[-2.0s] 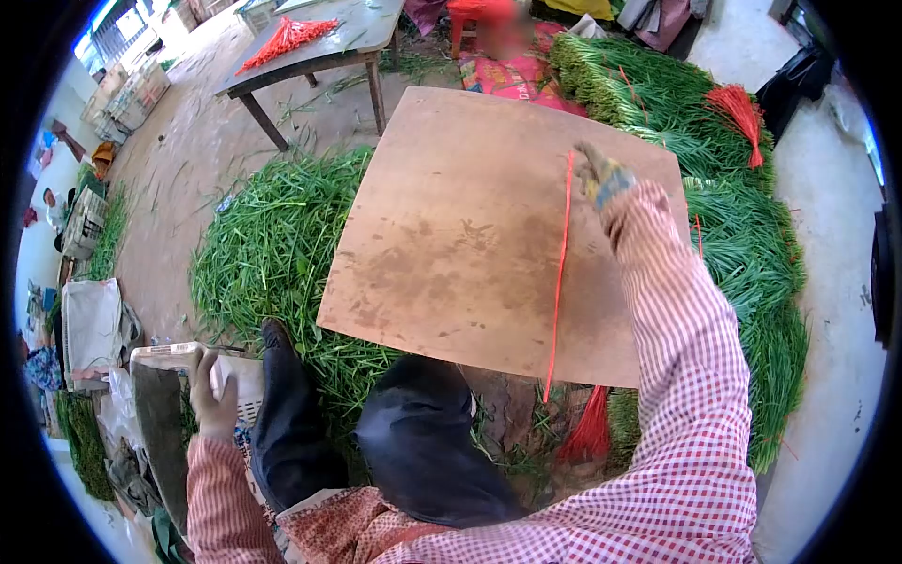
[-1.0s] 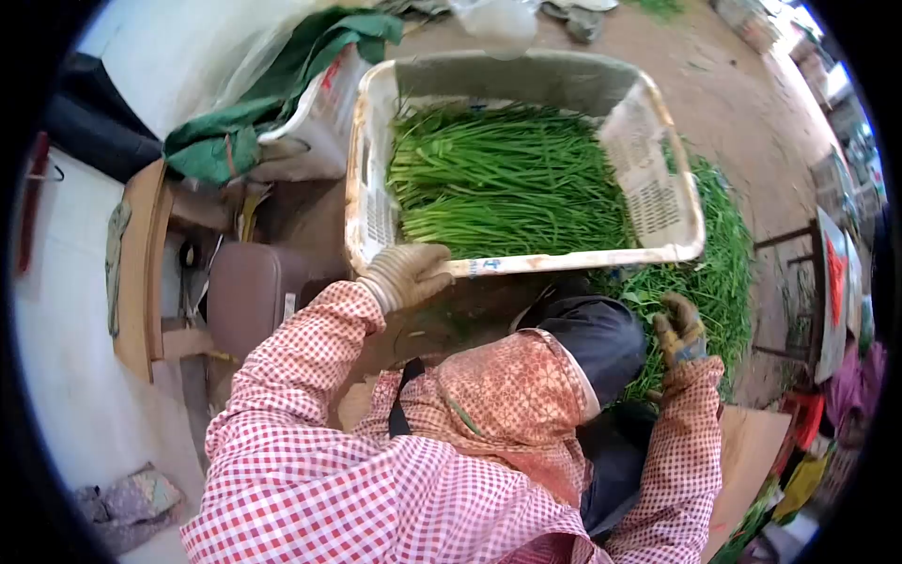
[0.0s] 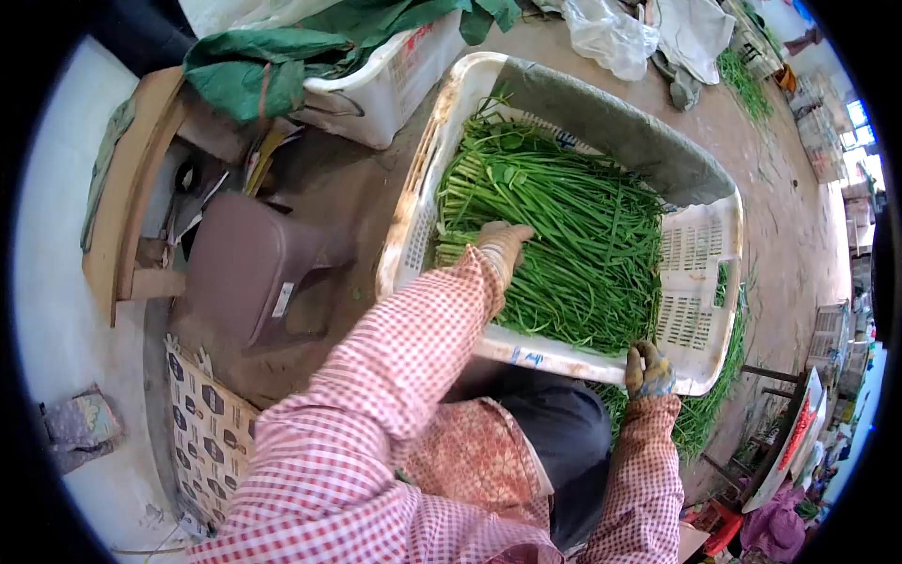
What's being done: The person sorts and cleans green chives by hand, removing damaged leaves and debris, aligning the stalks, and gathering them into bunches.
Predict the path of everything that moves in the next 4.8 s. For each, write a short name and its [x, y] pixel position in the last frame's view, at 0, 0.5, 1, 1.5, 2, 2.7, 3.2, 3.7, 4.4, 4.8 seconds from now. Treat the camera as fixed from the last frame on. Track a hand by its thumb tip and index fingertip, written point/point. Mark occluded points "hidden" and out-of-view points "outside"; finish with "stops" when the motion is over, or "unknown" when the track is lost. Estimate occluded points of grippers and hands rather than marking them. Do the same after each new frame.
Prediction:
white plastic crate: [564, 226] [564, 231] [556, 232] [559, 237] [561, 241] [561, 241] [561, 241] [561, 241] [559, 243] [575, 246]
bunch of green chives: [550, 200] [550, 200] [550, 200] [549, 209] [566, 201] [578, 239] [580, 242] [578, 239] [654, 276] [774, 464]
left hand: [530, 234]/[518, 233] [475, 208]/[501, 150] [485, 219]/[489, 188] [471, 201]/[492, 178] [494, 199]/[495, 177] [508, 246]/[505, 235] [479, 227]/[474, 212] [536, 292]/[528, 273] [514, 229]/[505, 173] [516, 226]/[509, 170]
right hand: [635, 351]/[637, 345] [636, 352]/[639, 344] [635, 354]/[641, 345] [639, 354]/[644, 343] [591, 320]/[590, 305] [555, 257]/[549, 260] [563, 250]/[557, 252] [562, 256]/[552, 261] [669, 304]/[651, 296] [720, 532]/[714, 508]

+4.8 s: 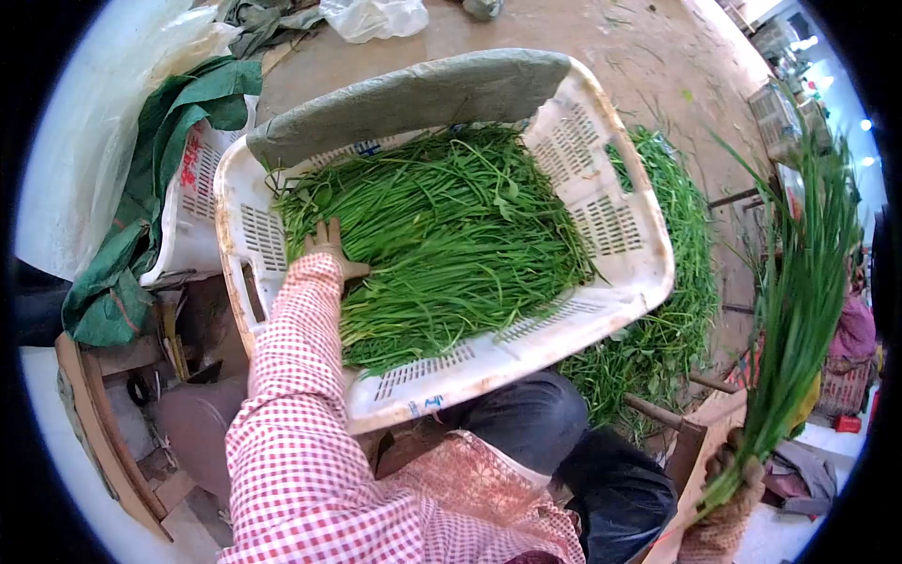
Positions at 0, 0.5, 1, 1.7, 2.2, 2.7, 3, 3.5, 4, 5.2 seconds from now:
white plastic crate: [440, 237] [496, 275] stops
bunch of green chives: [792, 331] [663, 399] [661, 458] [820, 438] [801, 436] [654, 459] [622, 523] [602, 535] [594, 523] [584, 507]
left hand: [367, 266]/[331, 218] [586, 499]/[607, 455] [687, 507]/[695, 466] [773, 502]/[788, 485] [755, 505]/[750, 474] [688, 499]/[695, 470] outside/[598, 534] outside/[573, 539] outside/[559, 525] [538, 551]/[555, 497]
right hand: [753, 457]/[737, 429] [653, 431]/[651, 417] [591, 545]/[624, 495] unknown

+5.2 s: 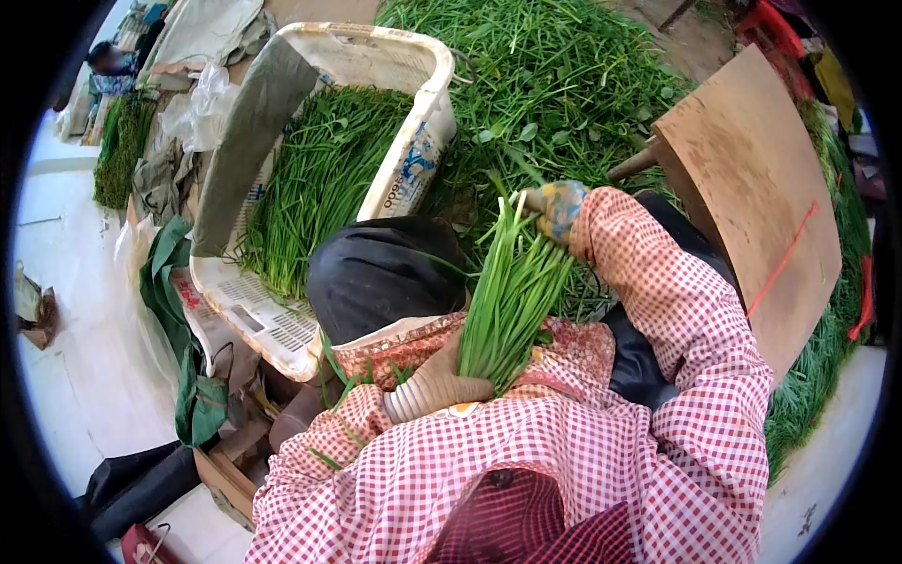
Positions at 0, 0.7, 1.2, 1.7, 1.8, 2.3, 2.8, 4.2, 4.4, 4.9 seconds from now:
bunch of green chives: [507, 310] [513, 306] [512, 294] [494, 306] [485, 307] [484, 305] [455, 307] [497, 295] [505, 297] [477, 294]
left hand: [495, 390]/[495, 317] [504, 385]/[487, 313] [487, 389]/[506, 333] [483, 403]/[484, 335] [486, 406]/[476, 339] [492, 397]/[467, 327] [466, 408]/[451, 339] [487, 387]/[467, 318] [493, 389]/[479, 319] [474, 389]/[467, 319]
right hand: [526, 212]/[528, 220] [476, 226]/[484, 220] [538, 173]/[525, 180] [643, 48]/[644, 48] [687, 43]/[684, 40] [540, 195]/[550, 192] [718, 51]/[706, 44] [577, 134]/[576, 113] [509, 195]/[492, 140] [577, 118]/[580, 99]

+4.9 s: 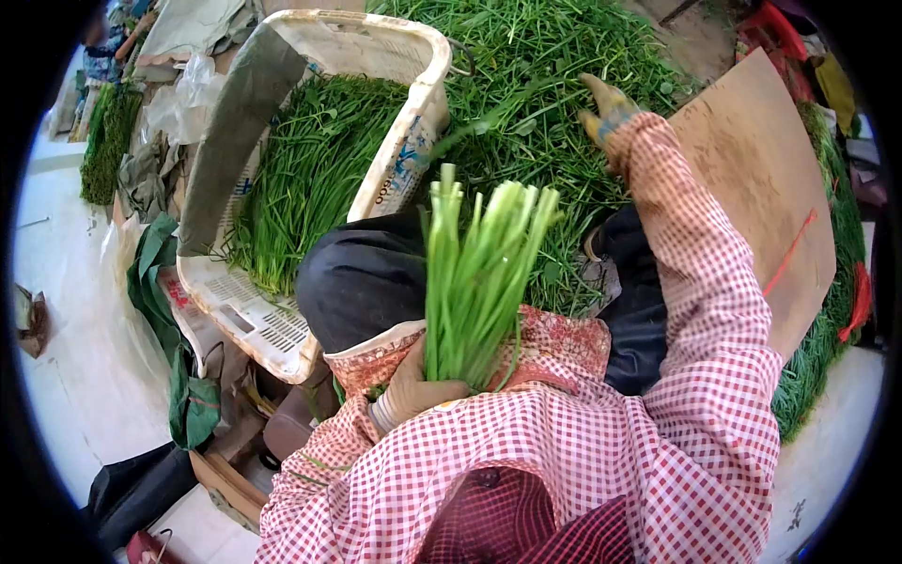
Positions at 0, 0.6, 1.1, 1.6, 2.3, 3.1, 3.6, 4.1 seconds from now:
bunch of green chives: [475, 296] [466, 323] [445, 329] [532, 329] [529, 325] [517, 312] [520, 316] [486, 312]
left hand: [473, 394]/[463, 321] [454, 421]/[479, 341] [442, 442]/[460, 358] [475, 421]/[489, 372] [519, 402]/[521, 335] [502, 381]/[495, 329] [514, 379]/[499, 322] [484, 395]/[481, 332]
right hand: [578, 115]/[581, 94] [551, 227]/[537, 211] [598, 211]/[610, 152] [643, 203]/[567, 191] [635, 299]/[626, 226] [563, 184]/[545, 184] [523, 267]/[525, 239] [588, 164]/[580, 172]

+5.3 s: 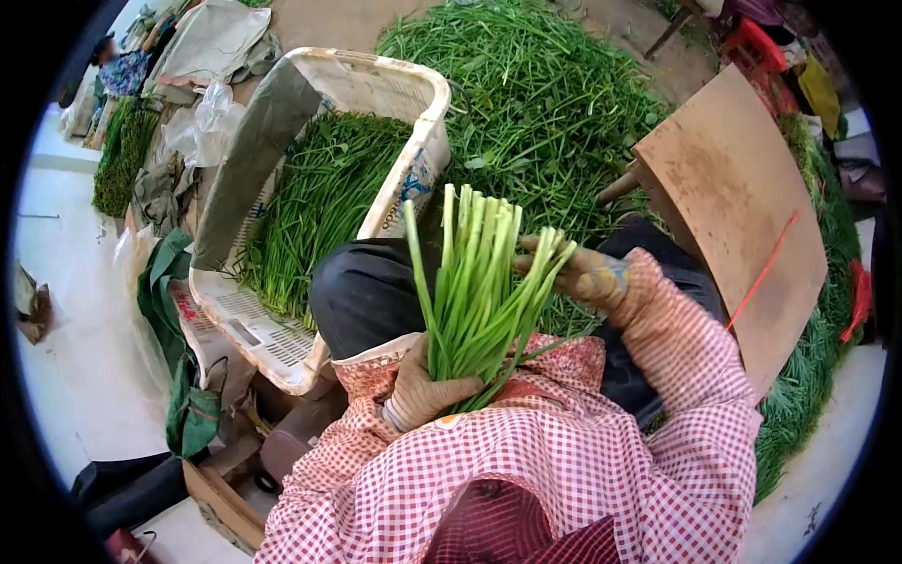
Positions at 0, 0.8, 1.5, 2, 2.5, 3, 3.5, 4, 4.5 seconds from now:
bunch of green chives: [479, 303] [504, 351] [589, 143] [522, 160] [454, 326] [422, 298] [482, 167] [579, 262] [650, 349]
left hand: [481, 384]/[470, 323] [514, 279]/[511, 266] [309, 268]/[279, 230] [591, 411]/[637, 323] [450, 356]/[579, 347] [475, 372]/[495, 254] [591, 307]/[603, 221] [444, 190]/[484, 155] [621, 349]/[657, 325]
right hand: [583, 280]/[520, 236] [554, 236]/[534, 205] [789, 75]/[774, 56] unknown

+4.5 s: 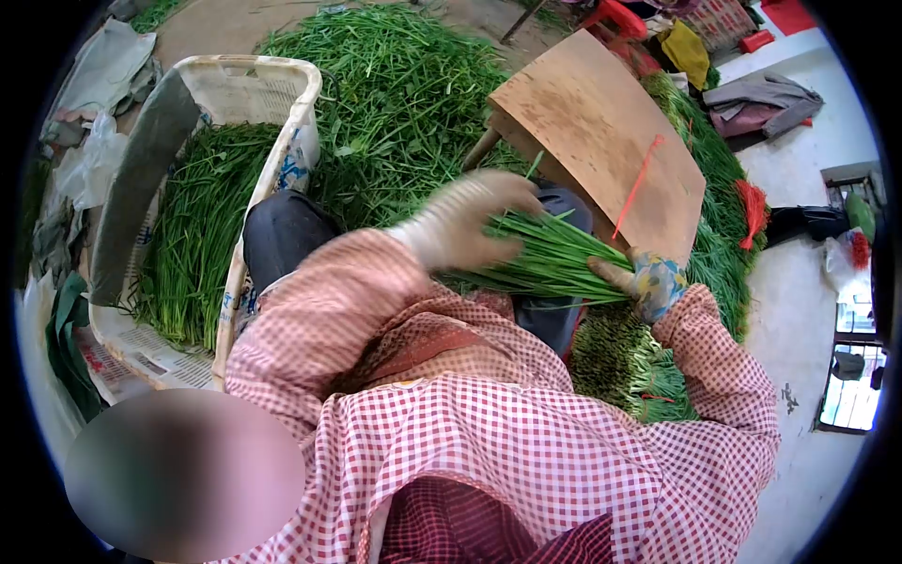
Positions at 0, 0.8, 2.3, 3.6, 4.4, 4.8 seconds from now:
white plastic crate: [200, 226] [200, 226] [200, 226] [195, 279] [188, 261] [188, 261]
bunch of green chives: [543, 257] [602, 6] [590, 121] hidden hidden hidden
second bunch of green chives: hidden hidden [195, 284] [200, 319] [161, 296] [181, 305]
left hand: [511, 246]/[538, 211] [397, 279]/[406, 251] [436, 335]/[451, 313] [204, 401]/[189, 407] [173, 352]/[191, 358] [177, 322]/[186, 305]
right hand: [595, 267]/[626, 261] [660, 29]/[659, 31] [594, 113]/[601, 83] [241, 315]/[213, 329] [196, 279]/[168, 272] [217, 300]/[190, 297]

